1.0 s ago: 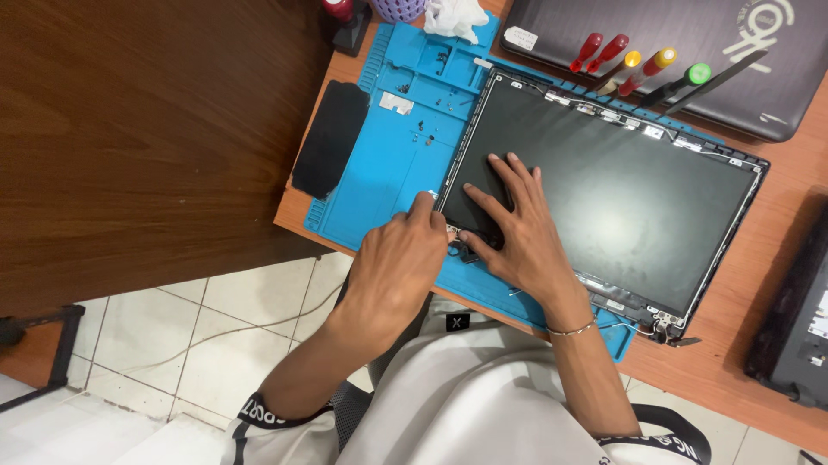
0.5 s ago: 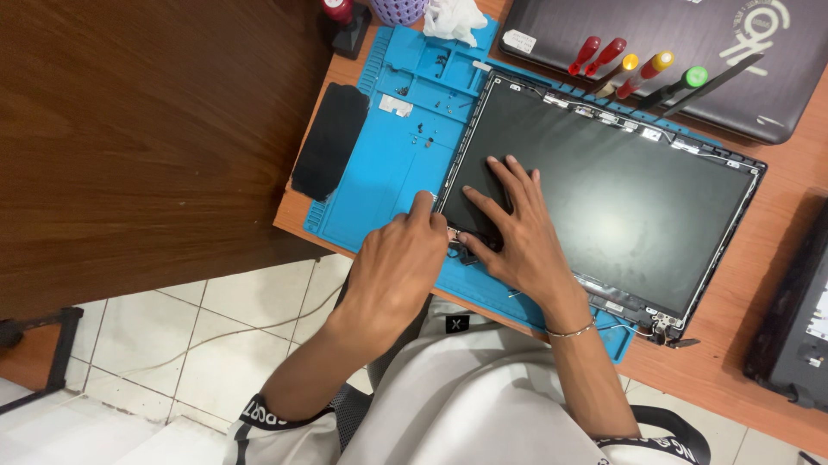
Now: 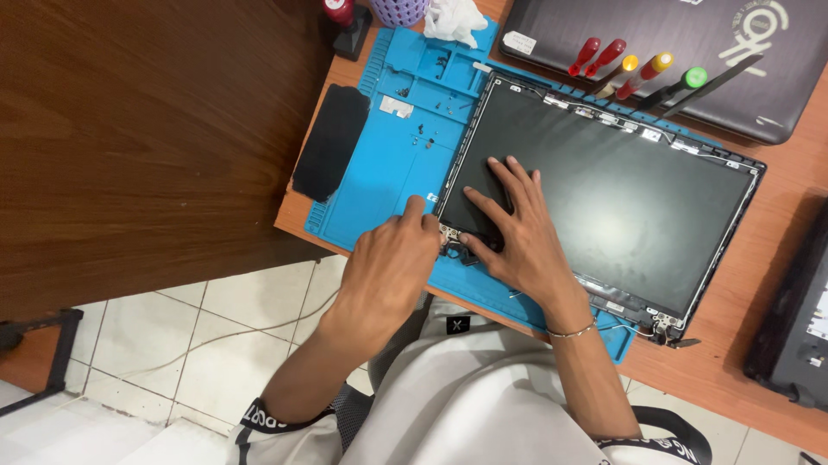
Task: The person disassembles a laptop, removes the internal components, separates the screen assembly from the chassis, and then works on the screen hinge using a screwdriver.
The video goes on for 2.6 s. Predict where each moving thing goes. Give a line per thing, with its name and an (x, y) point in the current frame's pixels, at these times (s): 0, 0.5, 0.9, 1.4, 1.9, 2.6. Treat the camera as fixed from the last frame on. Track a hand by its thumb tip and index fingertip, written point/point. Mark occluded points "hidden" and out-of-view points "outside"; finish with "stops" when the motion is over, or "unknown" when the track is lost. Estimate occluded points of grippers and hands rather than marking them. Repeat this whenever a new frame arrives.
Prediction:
small yellow-green screwdriver: hidden (388, 185) (384, 164) (375, 171) (391, 205) (402, 210)
left hand: (418, 247)/(414, 237) (378, 197)/(365, 198) (376, 174)/(367, 171) (366, 184)/(357, 179) (373, 212)/(365, 217) (416, 211)/(402, 203)
right hand: (463, 240)/(465, 191) (455, 226)/(458, 176) (422, 198)/(423, 147) (430, 196)/(437, 147) (453, 236)/(453, 186) (497, 228)/(503, 217)

